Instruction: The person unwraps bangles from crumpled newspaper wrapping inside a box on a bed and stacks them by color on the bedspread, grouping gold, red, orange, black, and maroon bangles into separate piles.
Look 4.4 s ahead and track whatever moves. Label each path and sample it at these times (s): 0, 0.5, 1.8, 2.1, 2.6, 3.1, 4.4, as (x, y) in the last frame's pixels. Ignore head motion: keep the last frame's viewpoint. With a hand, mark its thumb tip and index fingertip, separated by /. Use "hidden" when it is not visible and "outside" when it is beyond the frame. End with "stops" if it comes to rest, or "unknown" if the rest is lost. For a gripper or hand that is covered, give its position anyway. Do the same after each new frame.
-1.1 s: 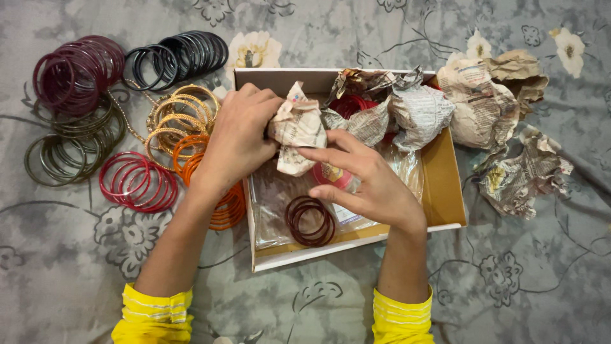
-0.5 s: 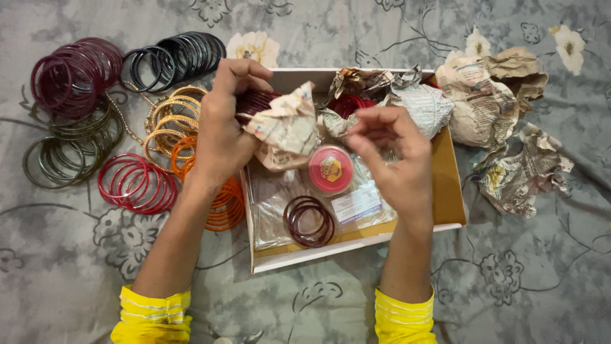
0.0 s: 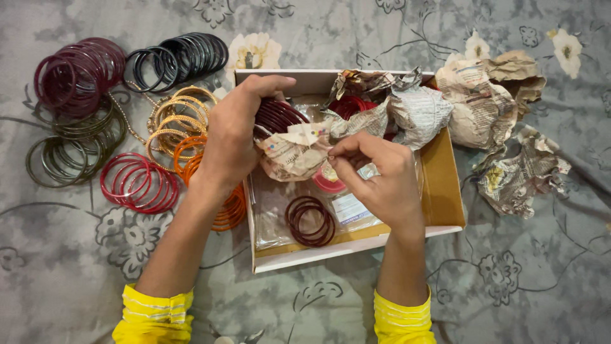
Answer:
crumpled newspaper wrapper: (294, 151) (409, 112) (523, 81) stops
thick stack of maroon bangles: (277, 117) (276, 123) (283, 148) (302, 162) (318, 164) (319, 165) (276, 118)
left hand: (279, 118)/(284, 80) (262, 117)/(279, 72) (297, 163)/(297, 91) (304, 147)/(312, 95) (300, 148)/(319, 107) (302, 146)/(325, 107) (297, 129)/(283, 79)
right hand: (337, 158)/(340, 152) (466, 130)/(471, 119) (289, 189)/(297, 152) (301, 184)/(310, 137) (312, 212)/(313, 151) (313, 209)/(312, 159) (297, 218)/(278, 197)

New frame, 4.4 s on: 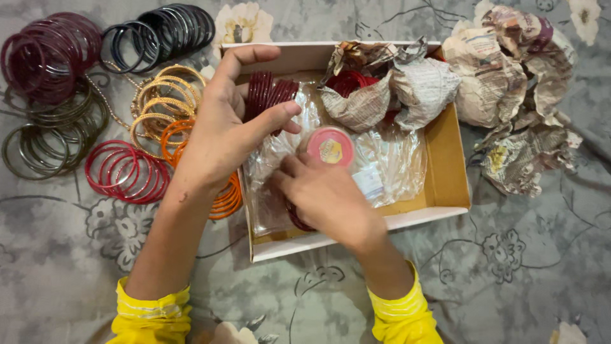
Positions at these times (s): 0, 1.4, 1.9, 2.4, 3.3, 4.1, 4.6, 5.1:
thick stack of maroon bangles: (270, 97) (308, 128) (310, 126) (311, 119) (310, 130) (324, 137) (328, 144) (326, 154)
small bunch of maroon bangles: (301, 212) (335, 134) hidden hidden hidden hidden hidden hidden
left hand: (293, 109)/(276, 55) (294, 109)/(311, 86) (298, 110)/(313, 86) (321, 140)/(317, 78) (287, 101)/(311, 76) (296, 143)/(328, 88) (290, 170)/(334, 102) (290, 178)/(334, 112)
right hand: (297, 202)/(276, 182) (345, 130)/(342, 109) (346, 121)/(342, 98) (349, 135)/(356, 85) (348, 143)/(342, 79) (431, 108)/(338, 80) (463, 126)/(347, 90) (466, 157)/(357, 160)

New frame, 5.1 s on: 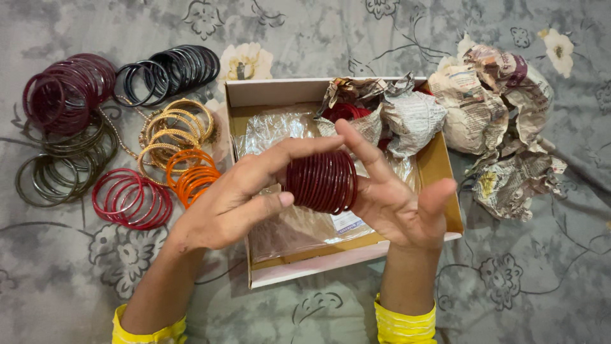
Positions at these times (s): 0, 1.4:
thick stack of maroon bangles: (322, 181) (327, 194)
left hand: (287, 204)/(329, 142) (301, 207)/(331, 136)
right hand: (456, 183)/(352, 186) (360, 209)/(343, 138)

